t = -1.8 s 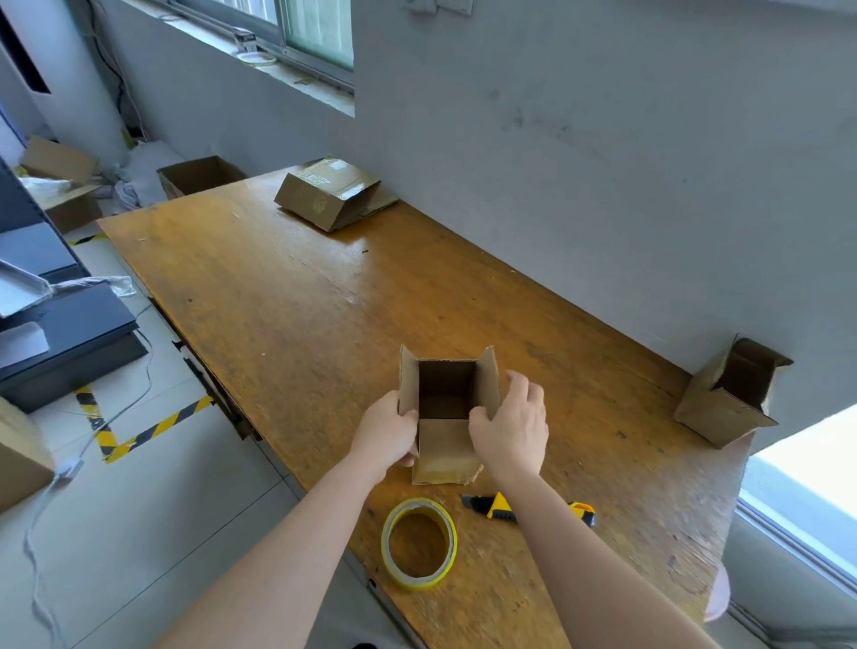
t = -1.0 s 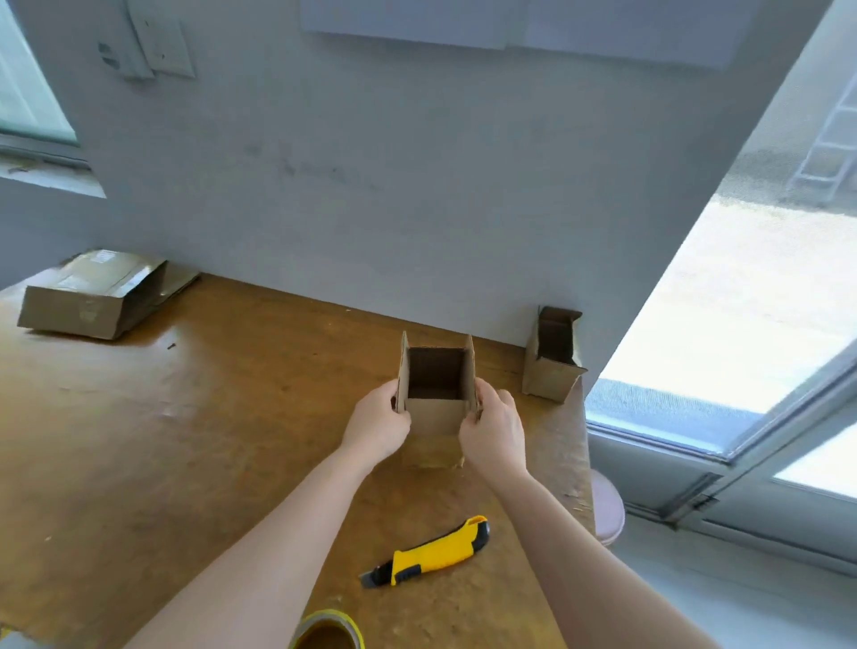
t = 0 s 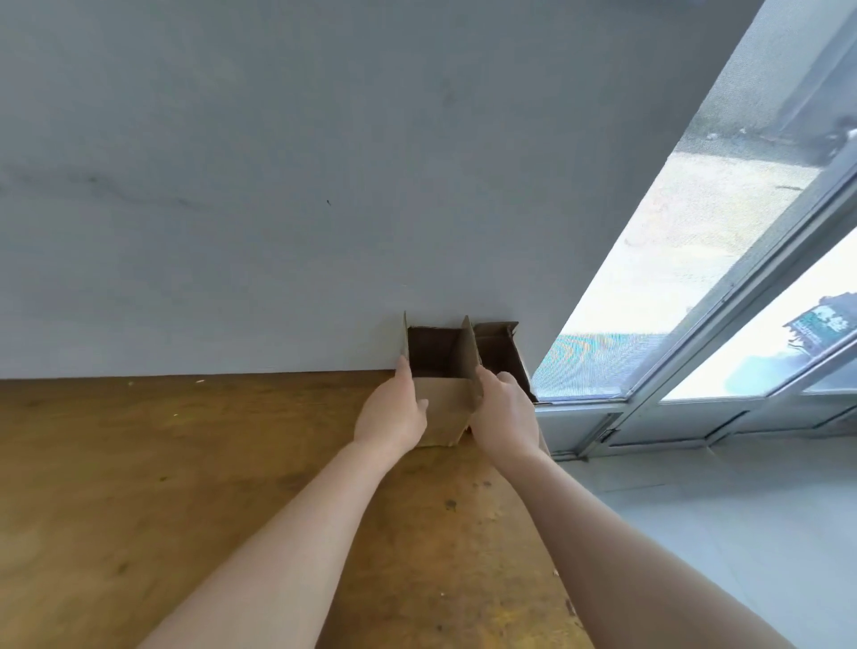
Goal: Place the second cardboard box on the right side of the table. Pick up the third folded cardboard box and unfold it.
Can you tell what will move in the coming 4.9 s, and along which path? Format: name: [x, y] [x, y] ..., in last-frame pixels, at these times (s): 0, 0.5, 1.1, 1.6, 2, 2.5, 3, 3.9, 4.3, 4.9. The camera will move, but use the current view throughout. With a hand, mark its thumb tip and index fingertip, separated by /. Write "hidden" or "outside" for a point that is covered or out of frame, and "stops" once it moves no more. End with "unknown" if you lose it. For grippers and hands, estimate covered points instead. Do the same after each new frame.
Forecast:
left hand: [421, 392]/[398, 343] [363, 487]/[349, 435] outside unknown
right hand: [489, 401]/[479, 372] [464, 485]/[457, 447] outside outside outside outside outside outside outside outside

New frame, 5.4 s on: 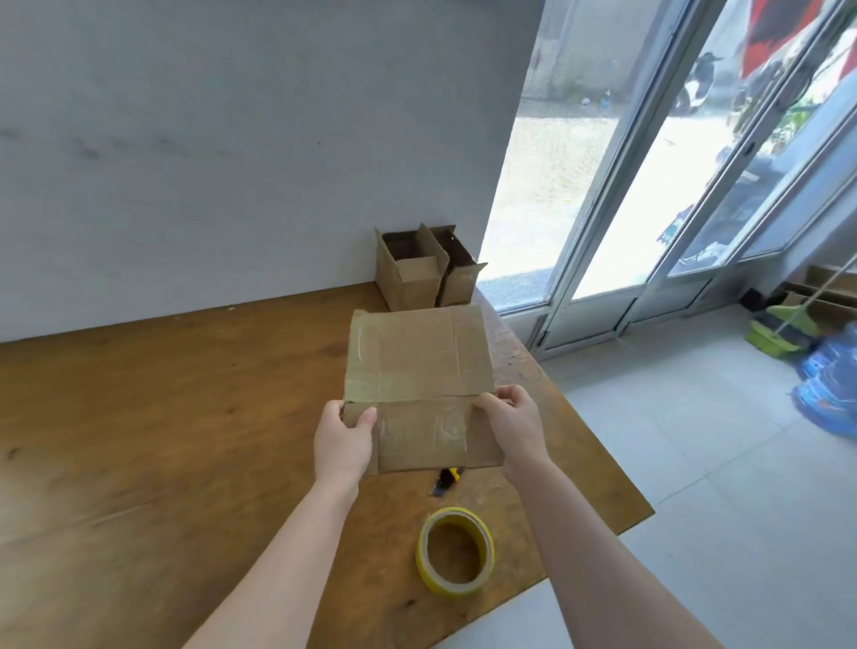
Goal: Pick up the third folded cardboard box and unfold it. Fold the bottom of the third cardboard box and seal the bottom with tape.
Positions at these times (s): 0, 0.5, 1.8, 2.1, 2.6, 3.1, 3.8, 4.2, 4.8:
folding cardboard box with old tape: [419, 388] [505, 385] [563, 468] [563, 443] [559, 462] [553, 458] [558, 457] [567, 458] [566, 477]
left hand: [367, 405]/[349, 399] [456, 418]/[451, 430] [529, 433]/[532, 441] [504, 451]/[516, 452] [480, 431]/[488, 413] [464, 412]/[472, 400] [503, 437]/[478, 416] [501, 429]/[493, 416] [451, 474]/[464, 455]
right hand: [476, 396]/[482, 398] [548, 369]/[532, 370] [558, 472]/[532, 428] [557, 425]/[545, 368] [576, 422]/[567, 398] [564, 426]/[556, 433] [550, 438]/[557, 422] [540, 439]/[544, 385] [516, 449]/[500, 449]

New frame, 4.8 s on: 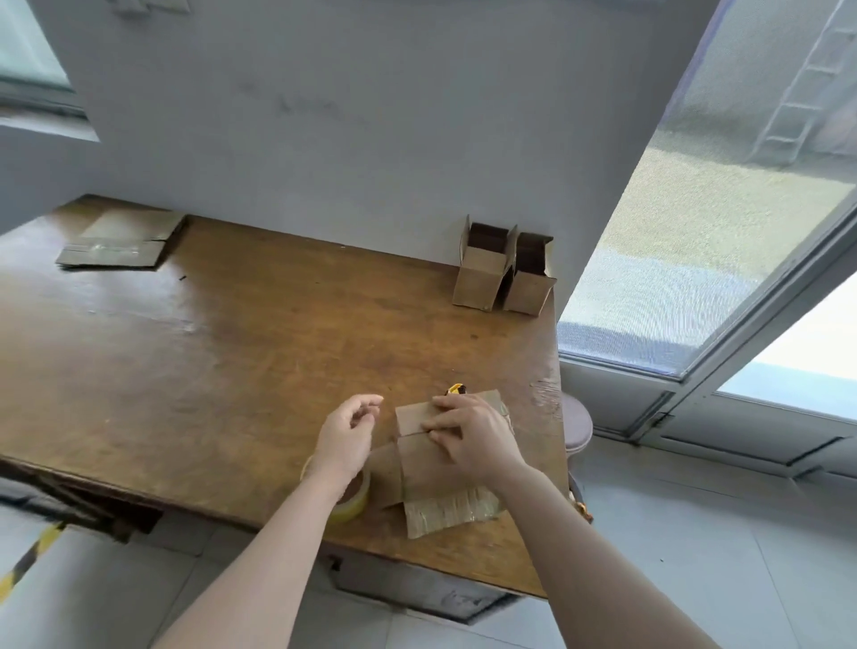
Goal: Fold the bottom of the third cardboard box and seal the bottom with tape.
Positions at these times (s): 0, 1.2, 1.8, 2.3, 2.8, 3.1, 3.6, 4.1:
yellow tape roll: [343, 492] [434, 387] [466, 381] [441, 409] [440, 412] [442, 414] [440, 414] [433, 413]
left hand: [370, 414]/[387, 404] [441, 407]/[452, 399] [417, 469]/[413, 428] [390, 403]/[409, 391] [403, 386]/[406, 405] [364, 343]/[377, 359] [417, 381]/[399, 339] [407, 385]/[377, 345]
right hand: [434, 427]/[422, 419] [450, 400]/[441, 384] [478, 357]/[455, 375] [445, 374]/[461, 411] [443, 377]/[460, 413] [446, 375]/[463, 412] [442, 376]/[457, 415] [432, 378]/[449, 416]

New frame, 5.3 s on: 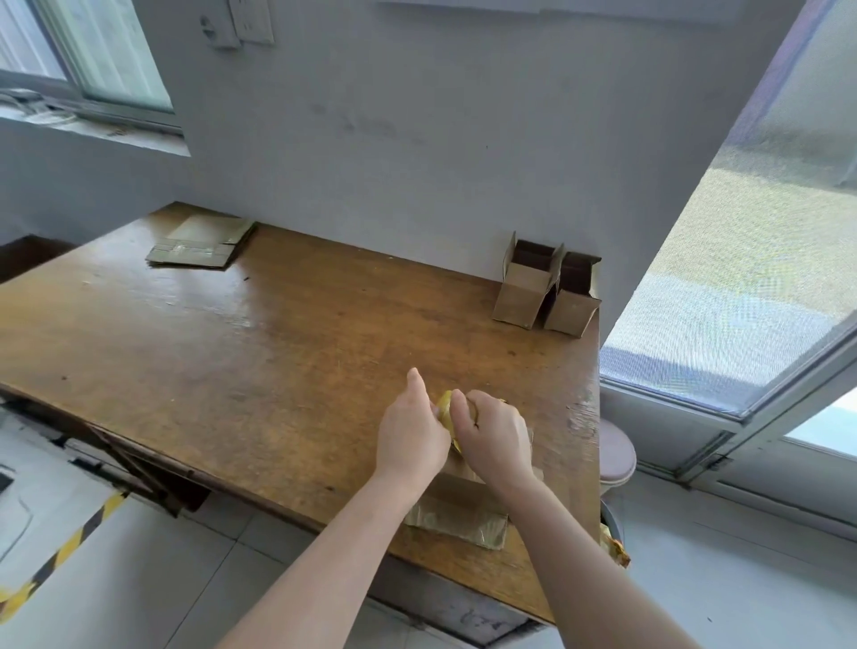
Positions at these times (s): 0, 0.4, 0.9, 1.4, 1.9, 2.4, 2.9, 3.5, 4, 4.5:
left hand: [432, 401]/[407, 355] [427, 400]/[401, 357] [424, 405]/[397, 364] [424, 399]/[404, 362] [418, 403]/[408, 375] [413, 402]/[415, 416] [408, 393]/[412, 382] [406, 411]/[404, 382] [399, 399]/[409, 404] [407, 405]/[414, 424]
right hand: [457, 392]/[469, 429] [448, 391]/[464, 429] [449, 396]/[465, 433] [446, 391]/[464, 429] [444, 392]/[461, 429] [442, 395]/[460, 429] [444, 389]/[463, 426] [434, 395]/[455, 432] stops

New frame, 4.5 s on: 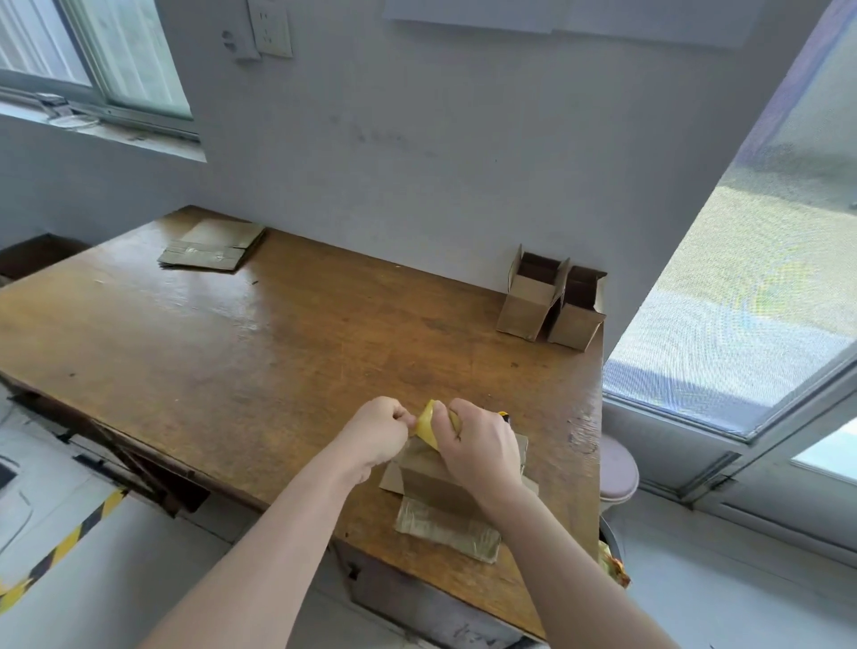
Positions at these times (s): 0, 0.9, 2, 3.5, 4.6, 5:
yellow tape roll: [437, 426] [435, 427] [462, 432] [470, 441] [468, 441] [466, 434]
left hand: [408, 414]/[414, 432] [416, 411]/[416, 420] [429, 423]/[432, 426] [404, 452]/[411, 452] [417, 413]/[429, 427] [427, 416]/[445, 416]
right hand: [436, 402]/[456, 439] [444, 398]/[449, 439] [442, 391]/[465, 422] [442, 400]/[459, 392] [440, 404]/[455, 410] [445, 403]/[460, 423]

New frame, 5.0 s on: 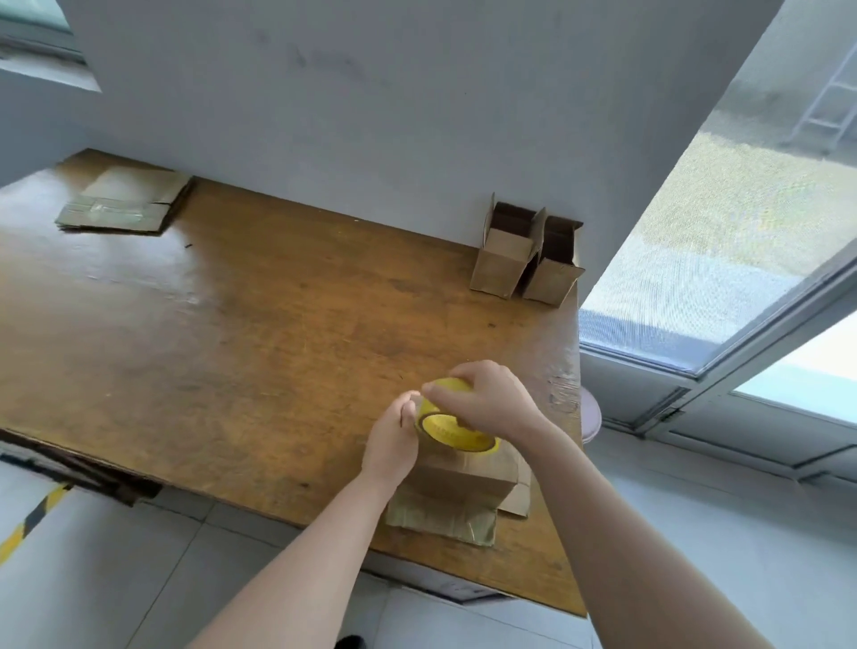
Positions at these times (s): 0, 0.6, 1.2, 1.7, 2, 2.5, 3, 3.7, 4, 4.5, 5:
folding cardboard box with old tape: [457, 476] [448, 468] [451, 466] [459, 465] [462, 466] [476, 466] [392, 443] [342, 416] [341, 416] [342, 412] [345, 400]
yellow tape roll: [455, 416] [520, 440] [554, 440] [576, 470] [566, 475] [560, 484] [462, 473] [423, 505] [415, 495] [407, 490] [404, 482]
left hand: [408, 395]/[426, 392] [406, 400]/[412, 392] [410, 400]/[411, 391] [415, 399]/[409, 391] [418, 400]/[411, 391] [512, 424]/[455, 386] [422, 420]/[383, 377] [356, 401]/[337, 369] [377, 433]/[338, 370] [377, 433]/[339, 368] [339, 446]/[344, 460]
right hand: [431, 384]/[447, 404] [492, 400]/[517, 429] [525, 400]/[571, 422] [535, 430]/[579, 453] [531, 441]/[567, 465] [525, 445]/[550, 474] [453, 449]/[468, 472] [392, 451]/[422, 479] [386, 441]/[404, 470] [385, 446]/[391, 450] [390, 449]/[386, 452]

